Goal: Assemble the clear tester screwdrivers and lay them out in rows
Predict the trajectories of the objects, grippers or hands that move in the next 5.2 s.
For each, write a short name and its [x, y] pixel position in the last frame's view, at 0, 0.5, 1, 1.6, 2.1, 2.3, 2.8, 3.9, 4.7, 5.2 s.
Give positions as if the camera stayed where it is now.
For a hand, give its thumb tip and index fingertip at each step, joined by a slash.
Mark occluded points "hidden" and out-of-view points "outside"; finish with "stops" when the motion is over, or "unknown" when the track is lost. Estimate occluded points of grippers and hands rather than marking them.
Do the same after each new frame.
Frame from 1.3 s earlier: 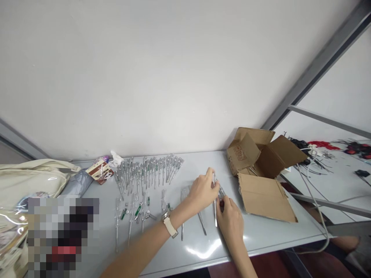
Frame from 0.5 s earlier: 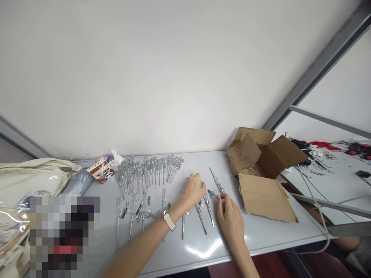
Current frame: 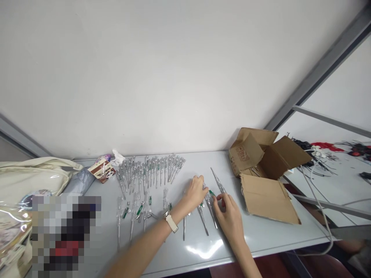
clear tester screwdriver: [209, 206] [208, 202] [209, 206] [196, 187] stops
clear tester screwdriver with metal cap: [219, 183] [219, 183] [219, 183] [219, 183] [219, 183] hidden hidden [218, 182] [190, 200] [188, 202]
clear tester screwdriver: hidden hidden hidden hidden hidden hidden [182, 173] [160, 187] [152, 192] [151, 193]
metal end cap with clip: hidden hidden hidden hidden hidden hidden [193, 165] [170, 182] [163, 192] [165, 196]
left hand: [206, 188]/[205, 185] [206, 188]/[205, 186] [206, 188]/[205, 185] [196, 186]/[197, 186] [161, 186]/[165, 189] [157, 179]/[160, 182] [157, 182]/[160, 183] [168, 187]/[168, 183] [154, 184]/[154, 199] [160, 186]/[155, 201]
right hand: [215, 197]/[218, 203] [212, 204]/[215, 209] [222, 203]/[222, 203] [220, 202]/[218, 199] [217, 188]/[213, 185] [198, 171]/[192, 168] [194, 167]/[190, 170] [219, 182]/[222, 184] [195, 205]/[191, 200] [188, 205]/[184, 211]

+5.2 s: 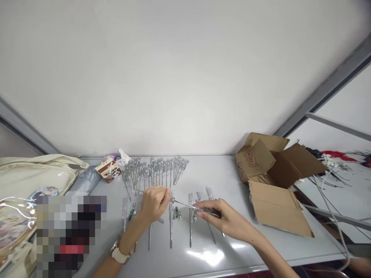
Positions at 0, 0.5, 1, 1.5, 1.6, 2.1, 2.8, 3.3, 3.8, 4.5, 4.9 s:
clear tester screwdriver with metal cap: [199, 208] [190, 207] [197, 207] [191, 208] [191, 207] [192, 207] [193, 206] [196, 207] [187, 202] [227, 182] [231, 183]
metal end cap with clip: [172, 200] [172, 199] [171, 199] [170, 195] [169, 195] [170, 198] [171, 200] [171, 199] [170, 193] [170, 192] [173, 194]
left hand: [167, 189]/[163, 204] [170, 188]/[160, 204] [175, 195]/[160, 202] [172, 192]/[159, 199] [172, 192]/[159, 199] [172, 190]/[159, 200] [173, 191]/[159, 200] [173, 194]/[160, 200] [169, 190]/[157, 196] [169, 188]/[157, 195] [173, 192]/[162, 200]
right hand: [199, 211]/[193, 217] [213, 215]/[191, 205] [192, 207]/[195, 219] [189, 202]/[190, 227] [188, 203]/[190, 225] [190, 204]/[189, 224] [190, 206]/[189, 223] [191, 207]/[200, 218] [205, 201]/[187, 193] [228, 184]/[229, 183] [189, 205]/[184, 190]

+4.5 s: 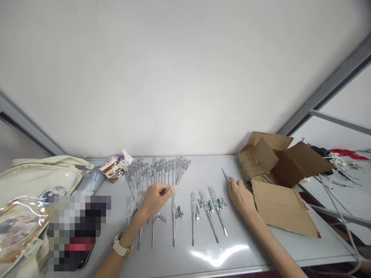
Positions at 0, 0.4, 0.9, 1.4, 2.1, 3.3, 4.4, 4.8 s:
clear tester screwdriver: [161, 192] [164, 195] [164, 194] [165, 193] [171, 193] [182, 192] [191, 185] [190, 178]
metal end cap with clip: [172, 191] [175, 193] [180, 195] [195, 189] [237, 200] [241, 202] stops
left hand: [171, 187]/[160, 195] [175, 192]/[164, 199] [175, 190]/[168, 200] [175, 188]/[173, 200] [180, 190]/[178, 198] [186, 192]/[193, 195] [195, 188]/[197, 187] [192, 185]/[192, 183]
right hand: [230, 184]/[231, 182] [191, 204]/[186, 189] [181, 197]/[178, 195] [197, 191]/[195, 190] [238, 203]/[237, 203] [199, 194]/[191, 194] [207, 180]/[207, 181] [215, 181]/[213, 179]

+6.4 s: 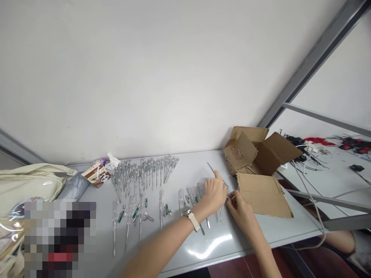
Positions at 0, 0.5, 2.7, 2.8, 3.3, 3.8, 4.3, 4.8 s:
clear tester screwdriver: [220, 205] [214, 204] [208, 194] stops
clear tester screwdriver: hidden hidden [172, 169] [172, 169] [172, 170] [186, 169] [160, 209] [150, 202]
metal end cap with clip: [228, 198] [225, 198] [221, 196] stops
right hand: [228, 199]/[230, 201] [228, 196]/[230, 199] [225, 198]/[226, 194] [226, 195]/[226, 190] [183, 162]/[176, 164] [199, 164]/[195, 165] [192, 201]/[187, 201] [220, 174]/[222, 177]

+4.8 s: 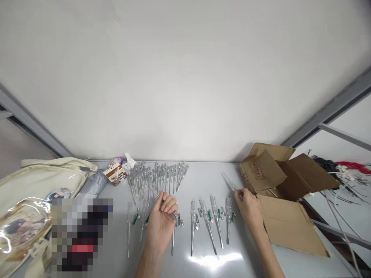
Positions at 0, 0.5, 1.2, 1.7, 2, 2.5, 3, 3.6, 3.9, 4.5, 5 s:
clear tester screwdriver with metal cap: [233, 188] [200, 231] [200, 233] [248, 206] [250, 205] [241, 213] [241, 213] [242, 215] [245, 217] [243, 213] [241, 204]
clear tester screwdriver: [165, 211] [162, 206] [160, 201] [164, 202] [167, 204] [170, 208] stops
left hand: [164, 195]/[161, 201] [160, 190]/[155, 198] [158, 190]/[156, 199] [164, 192]/[161, 200] [169, 192]/[165, 201] [170, 194]/[167, 202] [171, 195]/[167, 203] stops
right hand: [236, 190]/[237, 193] [201, 235]/[194, 225] [200, 237]/[193, 232] [252, 209]/[255, 204] [252, 210]/[252, 211] [236, 213]/[238, 219] [235, 214]/[236, 216] [234, 213]/[235, 218] [240, 215]/[241, 216] [238, 215]/[245, 212] [237, 204]/[240, 203]

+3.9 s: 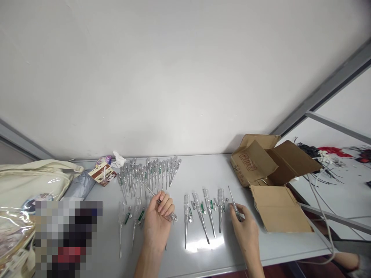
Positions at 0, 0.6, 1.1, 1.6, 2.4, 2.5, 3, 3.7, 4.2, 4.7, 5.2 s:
clear tester screwdriver with metal cap: [235, 206] [233, 202] [232, 195] [233, 195] [231, 193] [231, 193] [233, 193] [194, 234] [191, 235] [188, 230] [191, 230]
clear tester screwdriver: [162, 205] [162, 206] [162, 206] [163, 206] [164, 207] [164, 207] [163, 207] [155, 204] [153, 202] [151, 199] [152, 196]
left hand: [163, 192]/[159, 202] [163, 192]/[159, 203] [164, 192]/[160, 202] [164, 193]/[160, 203] [165, 193]/[162, 203] [165, 193]/[162, 204] [165, 193]/[163, 203] [151, 191]/[146, 198] [153, 192]/[148, 199] [153, 188]/[152, 201] [149, 186]/[151, 197]
right hand: [231, 205]/[232, 206] [230, 205]/[236, 201] [228, 195]/[231, 193] [230, 196]/[230, 196] [227, 194]/[226, 193] [227, 194]/[226, 193] [229, 194]/[229, 194] [190, 236]/[181, 232] [187, 236]/[180, 238] [186, 227]/[176, 239] [186, 229]/[180, 220]

